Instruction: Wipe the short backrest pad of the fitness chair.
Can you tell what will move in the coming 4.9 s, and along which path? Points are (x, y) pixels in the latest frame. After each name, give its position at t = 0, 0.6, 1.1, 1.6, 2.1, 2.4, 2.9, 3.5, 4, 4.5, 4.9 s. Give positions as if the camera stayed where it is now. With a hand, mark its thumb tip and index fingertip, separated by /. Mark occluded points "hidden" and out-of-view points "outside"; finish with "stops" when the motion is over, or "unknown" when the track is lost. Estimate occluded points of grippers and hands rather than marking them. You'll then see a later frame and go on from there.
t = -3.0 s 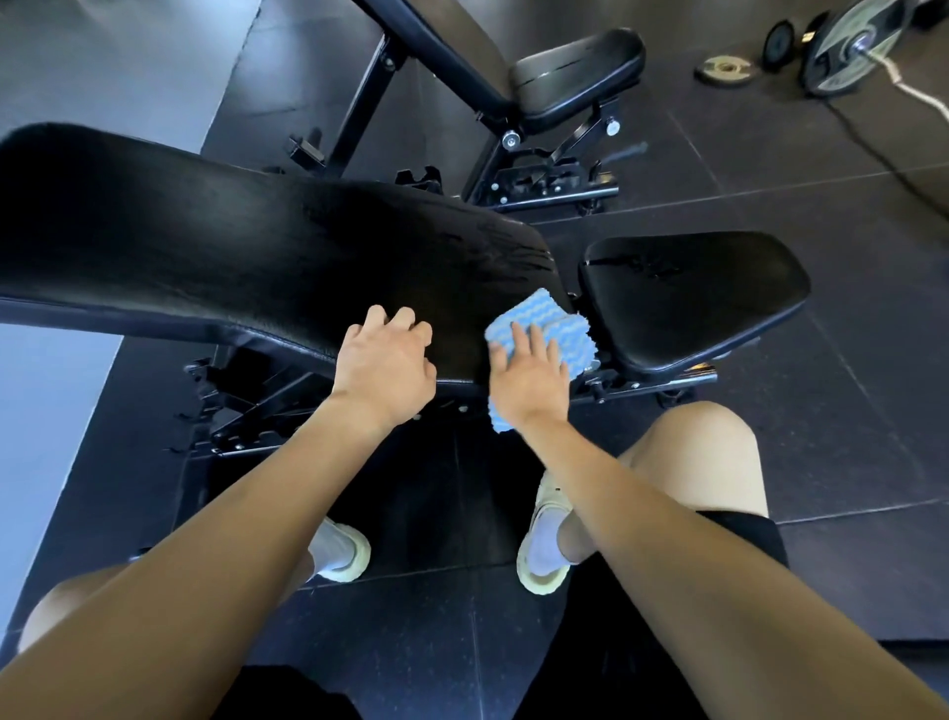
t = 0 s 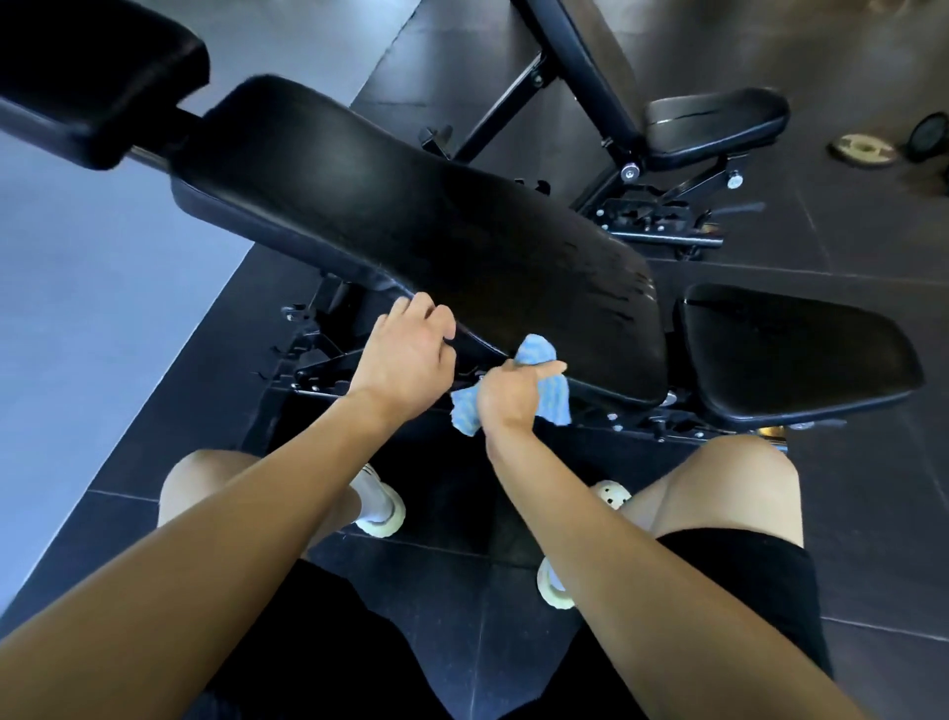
blue wavy-patterned cleaning cloth: (531, 383) (419, 378) (290, 297) (282, 291) (387, 344) (416, 355) (480, 390) (566, 416) (597, 421) (645, 385) (644, 332)
left hand: (436, 345)/(443, 337) (386, 354)/(402, 362) (228, 252)/(241, 249) (205, 225)/(251, 238) (281, 277)/(344, 284) (333, 299)/(384, 294) (412, 331)/(453, 330) (542, 390)/(579, 405) (585, 417)/(589, 416) (634, 330)/(629, 345) (590, 301)/(582, 295)
right hand: (514, 370)/(559, 365) (424, 324)/(413, 341) (314, 283)/(292, 287) (303, 283)/(292, 280) (418, 352)/(404, 343) (452, 374)/(440, 367) (523, 398)/(508, 390) (659, 383)/(597, 380) (649, 386)/(606, 397) (699, 359)/(697, 362) (595, 331)/(595, 317)

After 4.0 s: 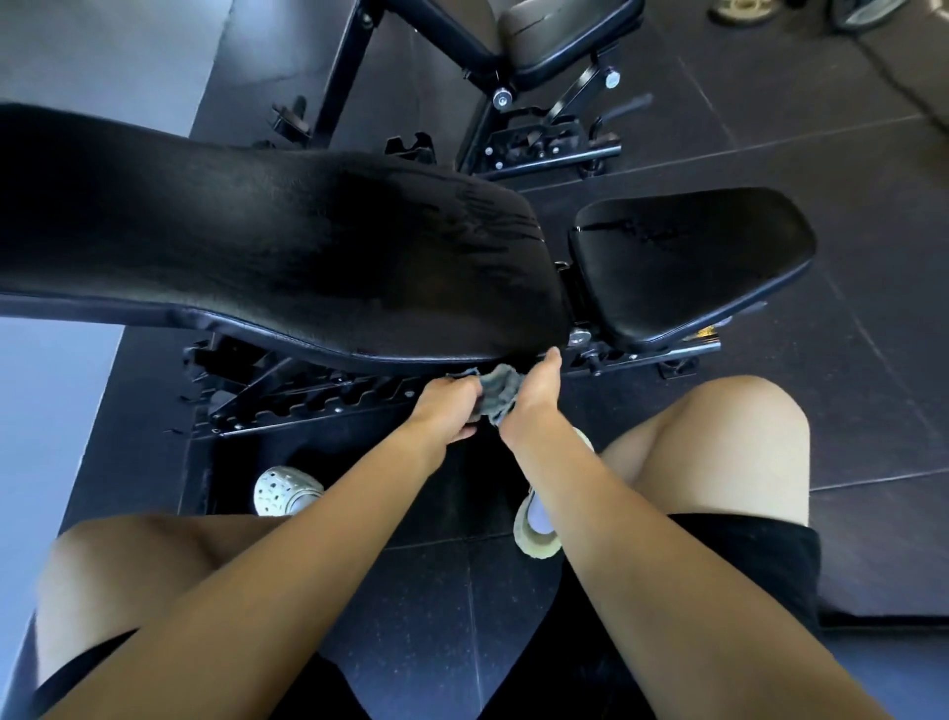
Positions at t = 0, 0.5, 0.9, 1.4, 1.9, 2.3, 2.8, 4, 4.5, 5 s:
blue wavy-patterned cleaning cloth: (497, 392) (533, 340) (522, 283) (518, 252) (511, 255) (536, 250) (478, 239) (382, 215) (372, 177) (386, 164)
left hand: (479, 393)/(486, 389) (492, 291)/(496, 307) (452, 267)/(446, 261) (438, 265)/(438, 253) (430, 268)/(437, 256) (415, 269)/(429, 257) (361, 264)/(374, 256) (326, 232)/(330, 225) (309, 205)/(315, 201) (308, 203)/(311, 198)
right hand: (539, 339)/(506, 360) (577, 299)/(582, 300) (467, 298)/(469, 280) (472, 259)/(488, 238) (461, 261)/(468, 249) (494, 258)/(498, 235) (441, 255)/(438, 228) (355, 243)/(332, 218) (343, 203)/(324, 180) (356, 165)/(343, 157)

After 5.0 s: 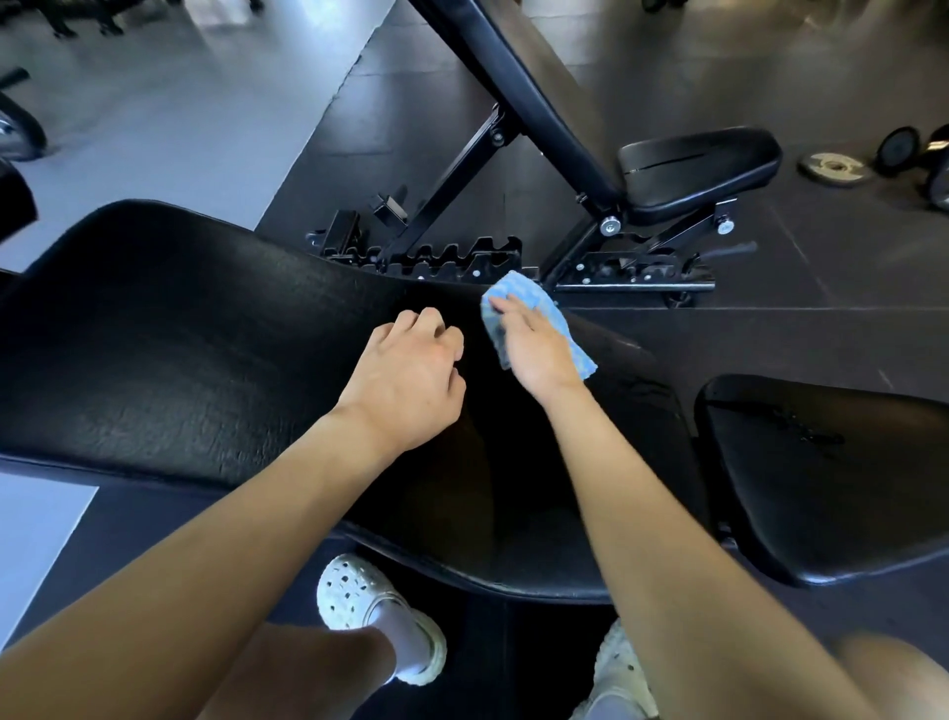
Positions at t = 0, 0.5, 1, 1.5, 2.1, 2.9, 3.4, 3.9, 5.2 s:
blue wavy-patterned cleaning cloth: (535, 318) (473, 301) (511, 294) (488, 280) (563, 305) (635, 357) (665, 387) (662, 377) (657, 359)
left hand: (454, 364)/(454, 352) (443, 359)/(439, 354) (478, 361)/(477, 348) (480, 341)/(479, 334) (537, 349)/(535, 339) (567, 383)/(563, 373) (596, 402)/(594, 394) (601, 395)/(597, 396) (601, 380)/(601, 375)
right hand: (505, 316)/(485, 298) (461, 325)/(427, 303) (483, 315)/(457, 290) (465, 262)/(460, 293) (542, 303)/(521, 293) (628, 377)/(627, 349) (660, 416)/(658, 385) (658, 399)/(652, 384) (638, 361)/(632, 345)

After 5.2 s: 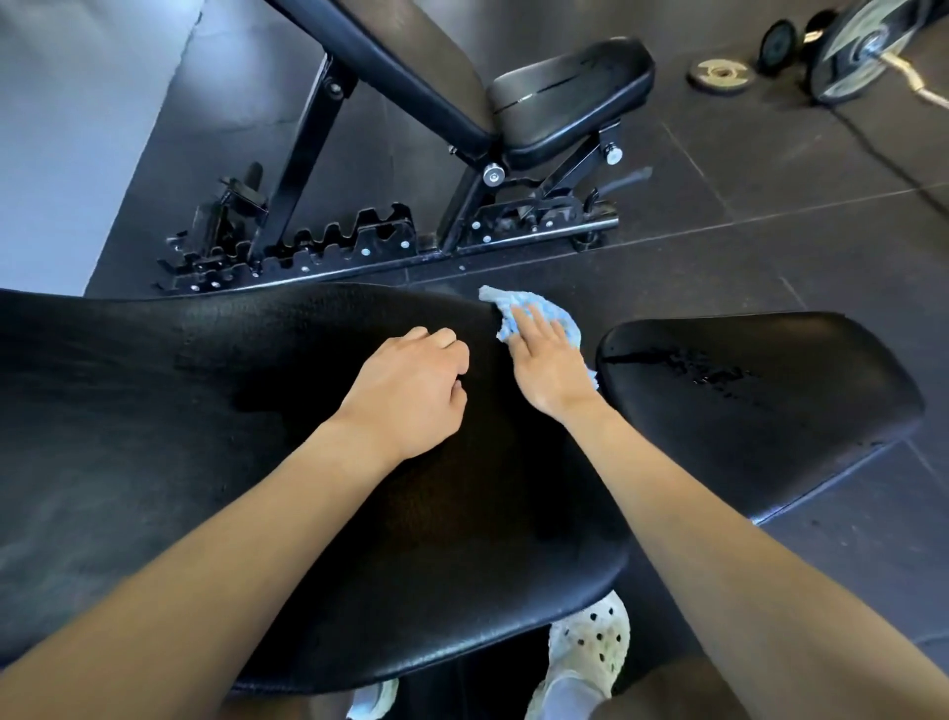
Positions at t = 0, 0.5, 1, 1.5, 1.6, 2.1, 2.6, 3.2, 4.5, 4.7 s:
blue wavy-patterned cleaning cloth: (541, 325) (535, 364) (497, 403) (381, 517) (291, 594) (180, 497) (285, 505) (469, 561) (562, 527) (575, 509)
left hand: (461, 373)/(464, 366) (456, 411)/(457, 392) (385, 492)/(391, 463) (236, 544)/(245, 501) (161, 557)/(173, 505) outside (50, 595)/(80, 521) (415, 572)/(416, 519) (500, 551)/(498, 514) (519, 511)/(515, 486)
right hand: (518, 333)/(515, 312) (504, 398)/(503, 358) (439, 470)/(432, 436) (317, 499)/(300, 519) (205, 551)/(188, 556) (72, 496)/(112, 411) (238, 484)/(279, 417) (449, 540)/(457, 471) (587, 538)/(579, 533) (593, 469)/(601, 459)

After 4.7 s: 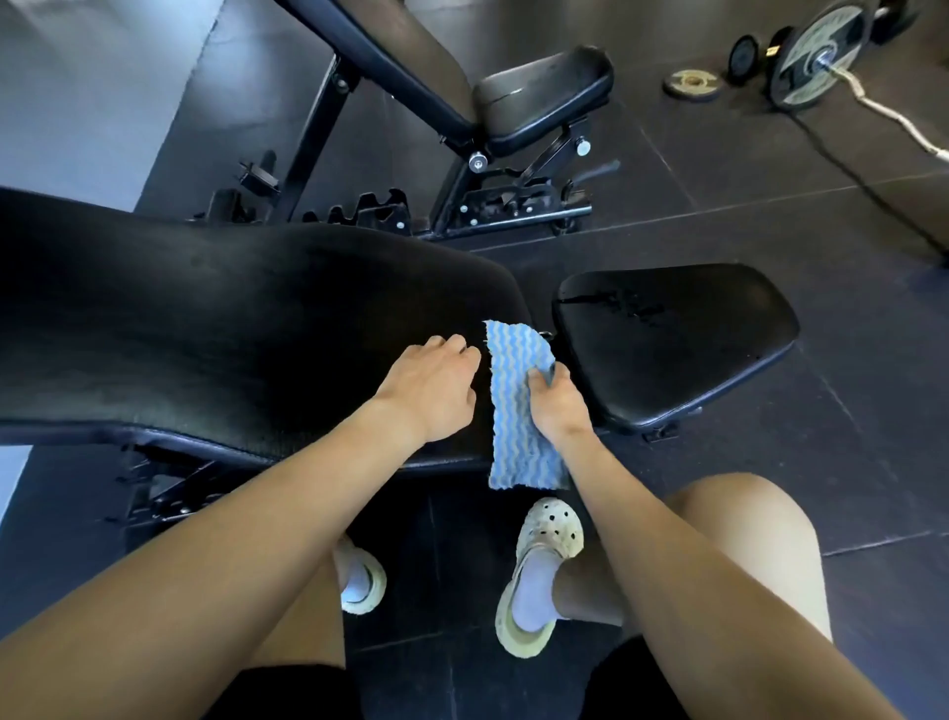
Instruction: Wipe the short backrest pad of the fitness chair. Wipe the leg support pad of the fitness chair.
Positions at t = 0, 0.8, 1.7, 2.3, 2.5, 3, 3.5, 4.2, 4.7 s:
blue wavy-patterned cleaning cloth: (523, 404) (517, 366) (489, 309) (491, 300) (478, 284) (496, 315) (515, 310) (486, 390) (401, 388)
left hand: (472, 377)/(471, 365) (491, 340)/(485, 349) (454, 304)/(455, 295) (452, 303)/(452, 296) (455, 303)/(455, 293) (455, 320)/(454, 305) (545, 322)/(489, 309) (421, 321)/(411, 309) (409, 255)/(384, 267)
right hand: (535, 368)/(546, 369) (528, 336)/(541, 358) (490, 276)/(503, 280) (502, 264)/(506, 275) (450, 259)/(454, 253) (510, 295)/(505, 304) (531, 270)/(541, 268) (517, 282)/(535, 323) (435, 315)/(444, 337)

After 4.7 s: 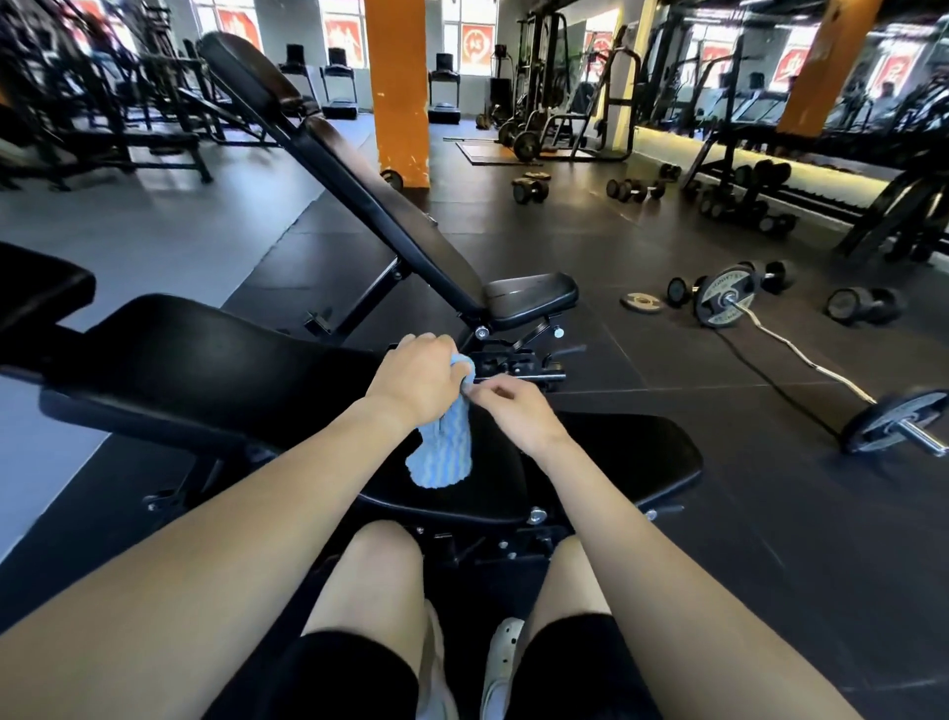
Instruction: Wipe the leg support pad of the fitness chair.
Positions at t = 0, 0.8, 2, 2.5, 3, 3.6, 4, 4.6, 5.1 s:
blue wavy-patterned cleaning cloth: (443, 426) (607, 449) (554, 435) (551, 436) (551, 439) (557, 454) (574, 441) (580, 451) (593, 452)
left hand: (461, 359)/(445, 366) (543, 420)/(535, 423) (536, 440)/(534, 446) (532, 445)/(534, 440) (534, 446)/(536, 450) (534, 447)/(532, 456) stops
right hand: (468, 388)/(469, 404) (599, 439)/(598, 429) (538, 466)/(529, 448) (527, 471)/(518, 455) (530, 471)/(520, 450) (534, 478)/(533, 461) (548, 448)/(559, 431) (554, 458)/(566, 444) (566, 468)/(573, 446)

